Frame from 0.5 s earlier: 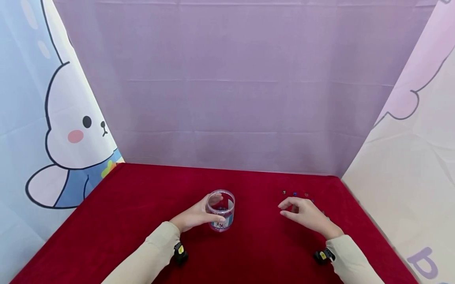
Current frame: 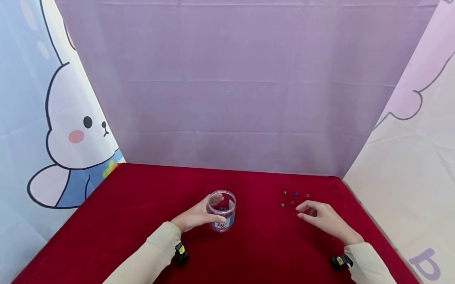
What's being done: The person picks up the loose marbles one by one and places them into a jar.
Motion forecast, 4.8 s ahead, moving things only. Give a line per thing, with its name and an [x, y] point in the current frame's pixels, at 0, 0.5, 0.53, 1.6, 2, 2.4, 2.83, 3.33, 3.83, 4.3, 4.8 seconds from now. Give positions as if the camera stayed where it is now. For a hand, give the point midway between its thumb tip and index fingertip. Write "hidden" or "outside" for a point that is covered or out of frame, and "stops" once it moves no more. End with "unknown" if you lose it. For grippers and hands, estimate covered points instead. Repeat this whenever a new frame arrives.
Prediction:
dark glass marble: [322, 220] [322, 220] [322, 220] [322, 220] [323, 220] [323, 219] [320, 216] [315, 210] [308, 205] [300, 202] [287, 198]
right hand: [297, 215] [313, 217] [314, 217] [321, 225] [321, 224] [321, 223] [319, 219] [313, 213] [307, 208] [299, 206] [287, 202]

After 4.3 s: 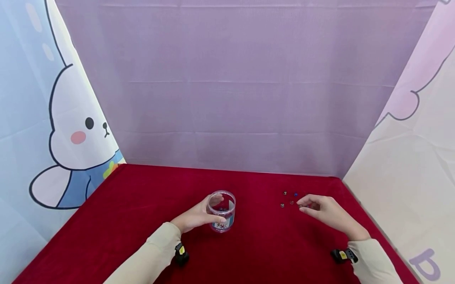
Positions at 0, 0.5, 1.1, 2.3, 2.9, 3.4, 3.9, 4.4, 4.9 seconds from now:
dark glass marble: [300, 206] [287, 202] [271, 198] [235, 196] [231, 197] hidden hidden hidden hidden
right hand: [298, 209] [286, 205] [269, 201] [233, 199] [229, 200] [227, 200] [229, 201] [237, 200] [249, 201]

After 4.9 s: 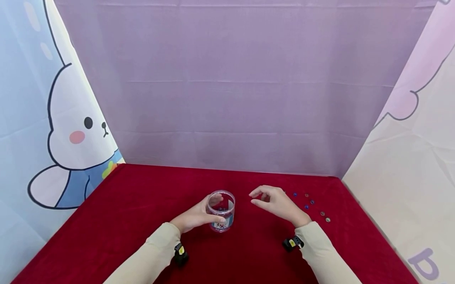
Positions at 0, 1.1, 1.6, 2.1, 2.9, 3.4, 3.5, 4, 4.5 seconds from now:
greenish glass marble: [283, 205] [283, 205] [283, 205] [283, 205] [283, 205] [281, 204] [281, 204] [279, 201] [273, 197]
right hand: [250, 201] [274, 203] [277, 204] [278, 205] [279, 207] [279, 206] [278, 206] [276, 203] [271, 199]

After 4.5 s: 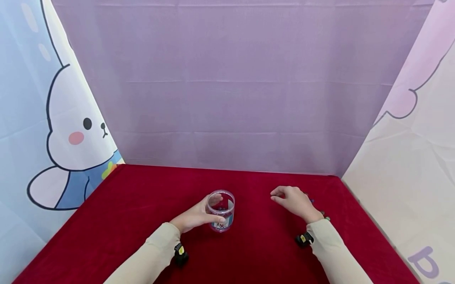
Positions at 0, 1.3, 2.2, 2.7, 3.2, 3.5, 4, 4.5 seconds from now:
greenish glass marble: [272, 196] [254, 191] [233, 196] [226, 198] hidden hidden hidden hidden
right hand: [271, 198] [252, 194] [231, 198] [223, 201] [223, 200] [225, 200] [234, 199] [249, 200]

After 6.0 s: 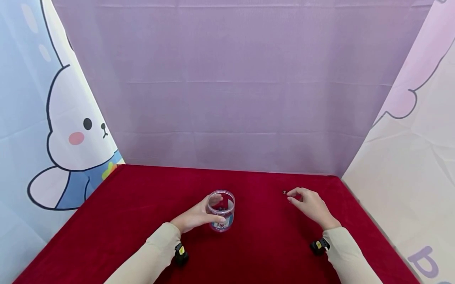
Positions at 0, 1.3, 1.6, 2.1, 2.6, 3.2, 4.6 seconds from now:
brownish glass marble: [290, 202] [290, 202] [291, 200] [292, 200] [290, 198] [286, 196] [263, 190]
right hand: [287, 198] [289, 201] [290, 203] [290, 203] [289, 201] [284, 198] [261, 194]

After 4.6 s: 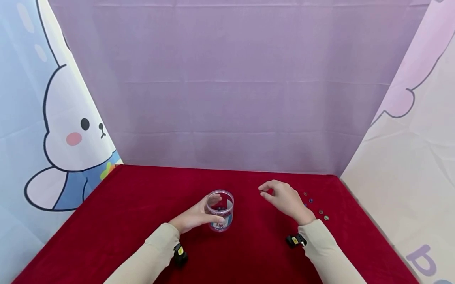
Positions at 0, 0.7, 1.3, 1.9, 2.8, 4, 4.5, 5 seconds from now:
brownish glass marble: [261, 191] [241, 193] [228, 197] [223, 199] hidden hidden hidden hidden
right hand: [259, 194] [239, 195] [226, 200] [221, 201] [227, 200] [262, 197] [282, 202] [298, 208]

